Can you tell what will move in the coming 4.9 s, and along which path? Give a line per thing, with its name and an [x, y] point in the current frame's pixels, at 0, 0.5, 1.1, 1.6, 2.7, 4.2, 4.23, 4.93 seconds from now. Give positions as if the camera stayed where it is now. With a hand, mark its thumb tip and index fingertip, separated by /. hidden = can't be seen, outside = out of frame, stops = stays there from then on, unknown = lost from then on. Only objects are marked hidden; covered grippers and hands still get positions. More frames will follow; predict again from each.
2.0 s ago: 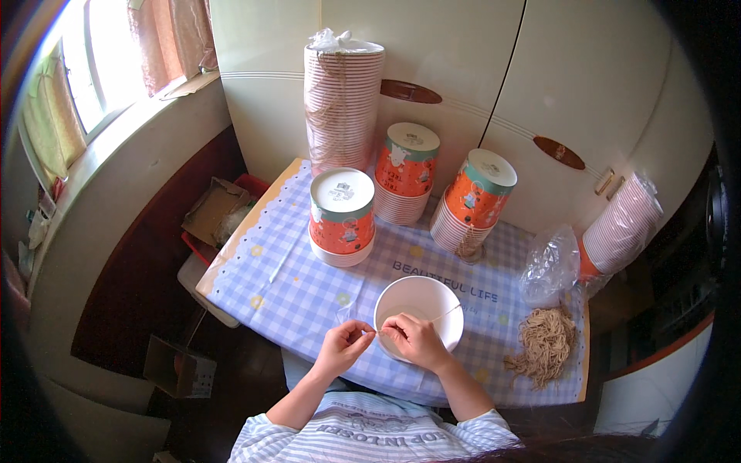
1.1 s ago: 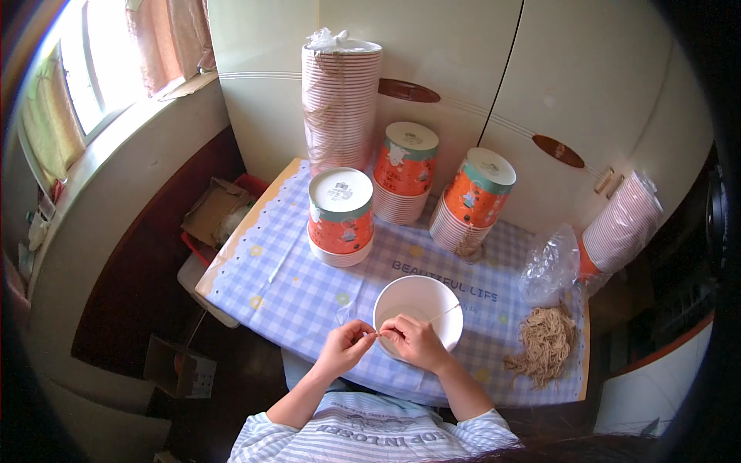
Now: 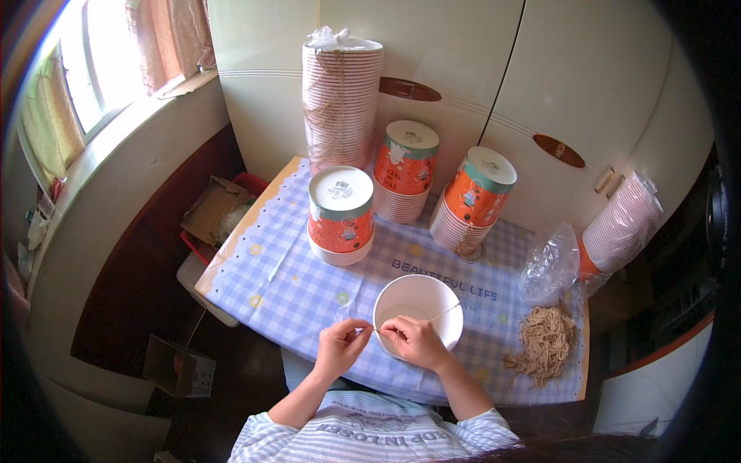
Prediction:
piece of tan twine: [435, 317] [436, 318] [434, 317] [435, 318] [441, 316] [429, 340] stops
left hand: [369, 328]/[368, 326] [369, 331]/[367, 329] [370, 331]/[368, 329] [376, 336]/[376, 330] [367, 337]/[364, 333] [372, 363]/[374, 363] stops
right hand: [385, 332]/[385, 330] [385, 333]/[386, 330] [387, 337]/[389, 335] [386, 332]/[387, 329] [400, 333]/[405, 323] [385, 374]/[383, 368] stops

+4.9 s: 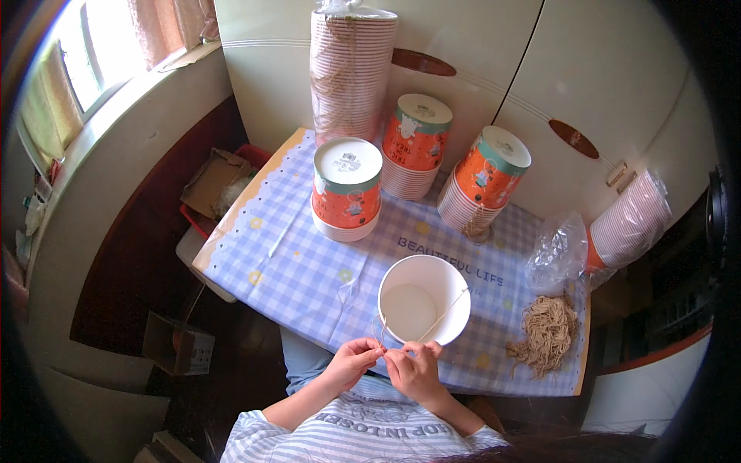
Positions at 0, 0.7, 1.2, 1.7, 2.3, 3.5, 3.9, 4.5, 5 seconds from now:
orange paper bucket: [423, 300] [422, 294] [410, 277] [412, 276] [412, 276] [412, 276] [412, 276] [408, 294] [464, 235]
piece of tan twine: [434, 324] [434, 319] [433, 304] [430, 304] [428, 305] [437, 301] [436, 312] [431, 297] hidden
left hand: [376, 350]/[379, 349] [367, 323]/[368, 326] [386, 327]/[388, 331] [385, 328]/[387, 330] [386, 316]/[387, 321] [372, 305]/[369, 297] [377, 300]/[383, 294] [376, 261]/[377, 257] [379, 262]/[380, 246]
right hand: [388, 358]/[388, 356] [402, 360]/[397, 356] [390, 346]/[395, 339] [393, 342]/[397, 344] [390, 346]/[395, 351] [403, 343]/[411, 341] [426, 335]/[437, 322] [438, 335]/[451, 311] [518, 250]/[525, 240]

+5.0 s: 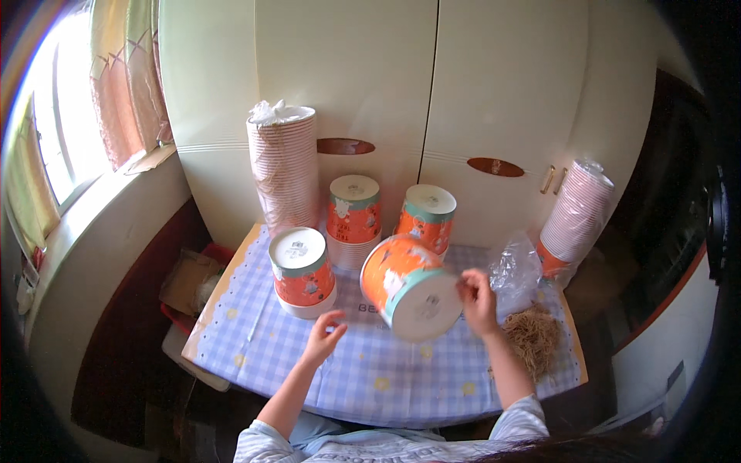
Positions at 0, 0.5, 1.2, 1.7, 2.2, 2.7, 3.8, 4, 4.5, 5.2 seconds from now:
orange paper bucket: [410, 286] [439, 189] [431, 212] [427, 219] stops
orange paper bucket: [301, 267] [301, 267] [301, 267] [301, 267] [301, 267] [301, 267] [306, 267] [305, 267] [304, 262] [277, 249]
left hand: [346, 328]/[344, 314] [356, 348]/[355, 340] [357, 348]/[355, 339] [357, 349]/[355, 340] [357, 349]/[355, 340] [355, 348]/[353, 339] [304, 277]/[296, 264] [303, 277]/[296, 266] [300, 270]/[292, 259] [237, 276]/[229, 271]
right hand: [460, 284]/[465, 273] [470, 156]/[469, 156] [460, 188]/[459, 188] [457, 195]/[457, 195] [458, 197]/[456, 196] [454, 195]/[455, 203] [377, 404]/[378, 394] stops

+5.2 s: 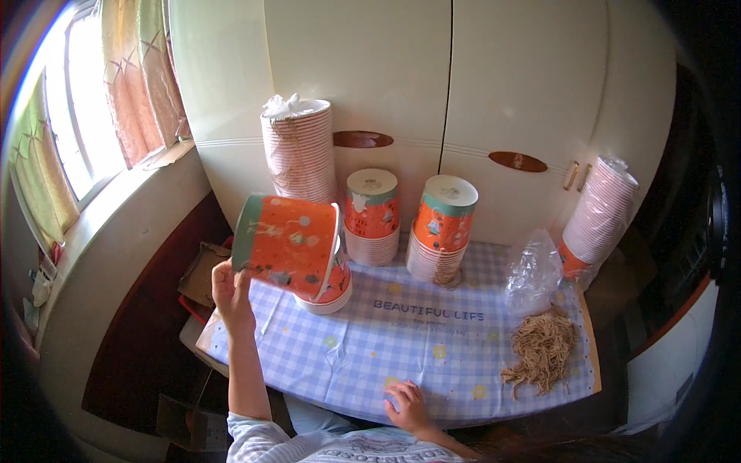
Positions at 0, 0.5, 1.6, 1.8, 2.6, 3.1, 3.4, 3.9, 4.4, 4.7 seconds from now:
orange paper bucket: [286, 244] [374, 347] [399, 358] stops
piece of tan twine: hidden hidden hidden hidden [449, 333] [402, 336] [405, 333] [396, 341] [372, 359] [363, 354]
left hand: [247, 271]/[239, 266] [330, 349]/[346, 348] [365, 387]/[357, 364] [367, 388]/[359, 366] [358, 376]/[353, 359] [395, 364]/[392, 342] [381, 357]/[385, 351] [357, 352]/[368, 360] [369, 361]/[367, 369] [360, 355]/[364, 361]
right hand: [385, 402]/[387, 392] [381, 407]/[416, 351] [472, 362]/[480, 351] [513, 342]/[514, 338] [451, 334]/[448, 333] [414, 335]/[409, 332] [430, 319]/[426, 317] [429, 335]/[429, 332] [374, 364]/[363, 354] [367, 355]/[366, 352]

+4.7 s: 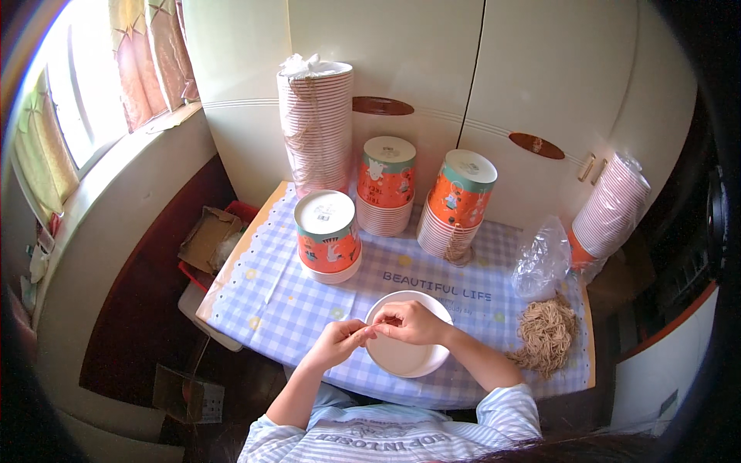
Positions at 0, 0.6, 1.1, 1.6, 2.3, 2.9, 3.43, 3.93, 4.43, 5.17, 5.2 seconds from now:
piece of tan twine: [374, 329] [373, 328] [369, 325] [372, 323] [371, 322] [371, 322] [370, 322] [369, 322] [374, 309] stops
left hand: [371, 330]/[373, 337] [369, 330]/[372, 332] [367, 330]/[363, 327] [360, 322]/[361, 318] [361, 328]/[364, 323] [362, 330]/[365, 323] [362, 330]/[363, 325] [346, 319]/[348, 321] [361, 312]/[364, 307] [371, 315]/[372, 316] [371, 315]/[371, 316]
right hand: [379, 330]/[377, 327] [377, 330]/[376, 326] [373, 327]/[372, 322] [376, 324]/[374, 321] [376, 322]/[374, 319] [373, 322]/[374, 318] [372, 325]/[371, 321] [374, 327]/[371, 323] [384, 313]/[382, 305] [382, 313]/[377, 310] [382, 313]/[377, 310]

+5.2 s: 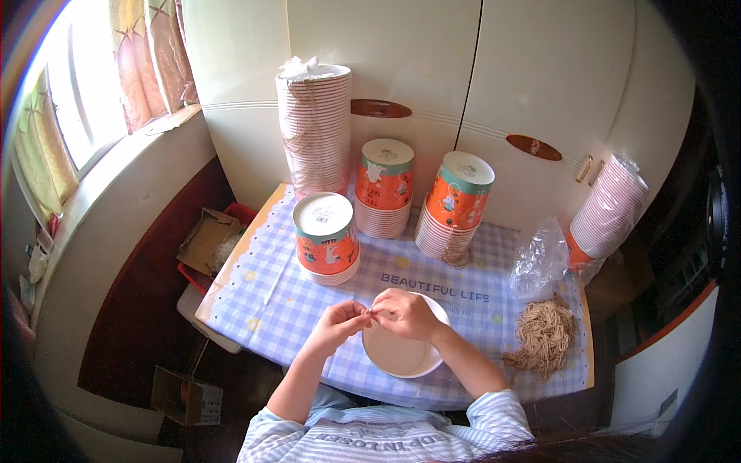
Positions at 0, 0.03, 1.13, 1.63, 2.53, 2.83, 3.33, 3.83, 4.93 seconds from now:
left hand: [369, 316]/[370, 317] [369, 317]/[370, 317] [364, 318]/[358, 312] [357, 327]/[356, 321] [354, 323]/[357, 315] [361, 324]/[360, 316] [362, 325]/[360, 318] [361, 321]/[364, 323] [367, 324]/[366, 322]
right hand: [380, 314]/[375, 311] [380, 315]/[375, 311] [368, 326]/[370, 319] [371, 320]/[374, 316] stops

